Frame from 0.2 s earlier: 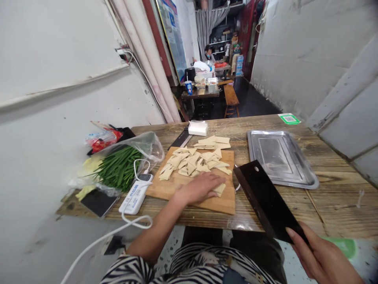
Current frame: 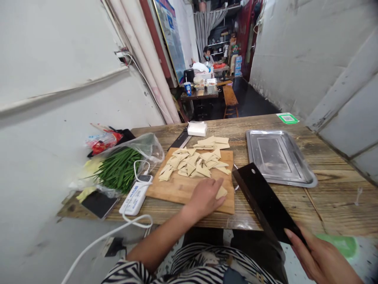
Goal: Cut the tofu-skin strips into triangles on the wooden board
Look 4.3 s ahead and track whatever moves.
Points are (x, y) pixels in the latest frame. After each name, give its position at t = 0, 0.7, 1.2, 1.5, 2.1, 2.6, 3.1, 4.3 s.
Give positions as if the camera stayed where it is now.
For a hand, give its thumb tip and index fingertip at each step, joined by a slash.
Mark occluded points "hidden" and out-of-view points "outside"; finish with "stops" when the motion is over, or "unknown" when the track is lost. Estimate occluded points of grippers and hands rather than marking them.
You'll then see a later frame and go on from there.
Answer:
dark-bladed cleaver: (269, 205) (254, 206) (256, 202) (261, 221) (238, 201) (235, 202) (235, 201) (244, 181)
short folded tofu-skin strip: (221, 192) (221, 193) (219, 193) (217, 194) (215, 193) (212, 193) (211, 192) (216, 187)
left hand: (224, 197)/(223, 180) (221, 207)/(223, 198) (219, 205)/(222, 198) (213, 204)/(219, 199) (212, 211)/(218, 201) (212, 210)/(218, 200) (211, 210)/(217, 201) (216, 201)/(220, 192)
right hand: (288, 236)/(283, 230) (277, 226)/(273, 224) (281, 218)/(279, 221) (289, 247)/(288, 248) (262, 217)/(266, 226) (260, 215)/(262, 224) (260, 213)/(260, 224) (270, 205)/(272, 208)

